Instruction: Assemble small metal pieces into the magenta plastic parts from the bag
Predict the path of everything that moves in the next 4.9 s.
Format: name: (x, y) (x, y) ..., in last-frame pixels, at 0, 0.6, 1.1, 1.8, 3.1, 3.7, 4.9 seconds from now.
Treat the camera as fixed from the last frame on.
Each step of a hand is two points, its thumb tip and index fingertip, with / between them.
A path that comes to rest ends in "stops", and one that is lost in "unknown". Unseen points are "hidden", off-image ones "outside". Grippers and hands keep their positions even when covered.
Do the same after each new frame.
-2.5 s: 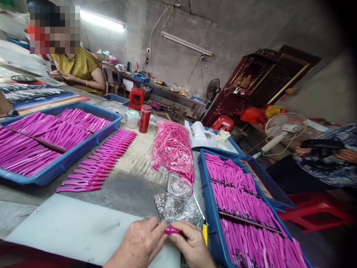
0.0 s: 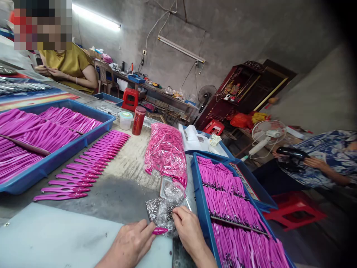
left hand: (154, 232)/(154, 234) (153, 234)/(153, 237) (153, 233)/(153, 237) (153, 235)/(152, 238) stops
right hand: (177, 212)/(171, 218) (175, 214)/(171, 219) (176, 212)/(172, 218) (169, 219)/(170, 228) (173, 221)/(170, 227) (174, 213)/(171, 220) (173, 214)/(169, 217)

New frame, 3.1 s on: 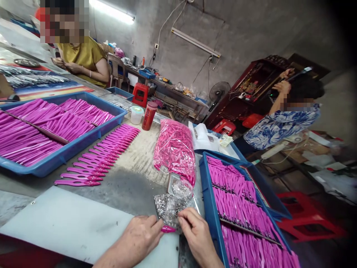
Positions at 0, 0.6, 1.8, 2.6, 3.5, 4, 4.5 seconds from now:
right hand: (181, 217)/(177, 223) (181, 209)/(177, 215) (180, 210)/(175, 213) (173, 220)/(173, 228) (169, 227)/(166, 235) (173, 231)/(168, 236) (172, 234)/(166, 240)

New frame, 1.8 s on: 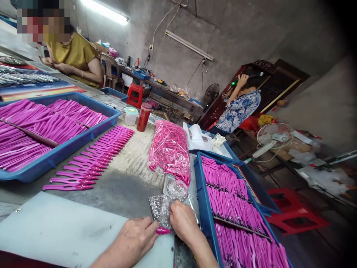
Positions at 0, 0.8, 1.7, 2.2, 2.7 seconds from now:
right hand: (175, 211)/(171, 214) (168, 221)/(168, 229) (165, 229)/(161, 237) (168, 232)/(163, 238) (168, 235)/(162, 241)

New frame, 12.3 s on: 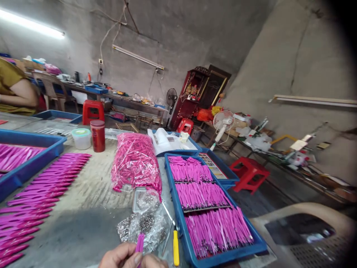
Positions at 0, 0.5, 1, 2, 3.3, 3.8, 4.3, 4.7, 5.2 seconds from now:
long magenta plastic clip body: hidden hidden (141, 259) (138, 242) (127, 250) (129, 252) outside (132, 254) (133, 239)

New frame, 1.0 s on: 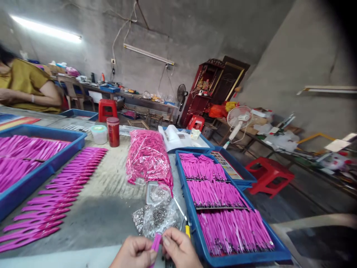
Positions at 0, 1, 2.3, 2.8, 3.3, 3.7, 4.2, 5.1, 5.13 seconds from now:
long magenta plastic clip body: (156, 245) (153, 229) (142, 235) (145, 237) (143, 253) (147, 239) (148, 226) (142, 219) (141, 219)
left hand: (161, 249)/(149, 262) (155, 231)/(147, 251) (149, 225)/(141, 247) (151, 231)/(140, 244) (150, 244)/(139, 257) (153, 236)/(154, 238) (145, 229)/(147, 229) (136, 222)/(140, 222) (136, 222)/(140, 222)
right hand: (164, 236)/(163, 249) (156, 224)/(155, 230) (148, 218)/(147, 227) (154, 213)/(153, 225) (151, 230)/(155, 239) (154, 224)/(155, 236) (151, 218)/(151, 229) (132, 184)/(133, 183) (133, 184)/(133, 183)

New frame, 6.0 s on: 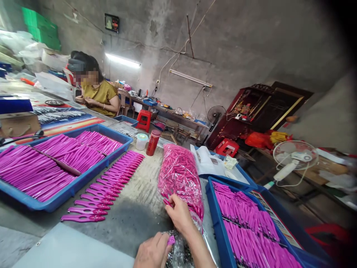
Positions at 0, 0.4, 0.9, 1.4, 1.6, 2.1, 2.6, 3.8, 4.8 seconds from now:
long magenta plastic clip body: (171, 240) (173, 247) (177, 261) outside outside outside outside outside outside
glossy dark pink plastic clip piece: (168, 202) (183, 236) (188, 260) (189, 266) outside outside outside outside outside
left hand: (167, 243)/(168, 244) (170, 251)/(174, 248) (174, 263)/(175, 264) outside outside outside outside outside outside
right hand: (170, 206)/(168, 206) (183, 240)/(178, 234) (187, 263)/(180, 258) outside/(184, 267) outside outside outside outside (200, 267)/(194, 266)

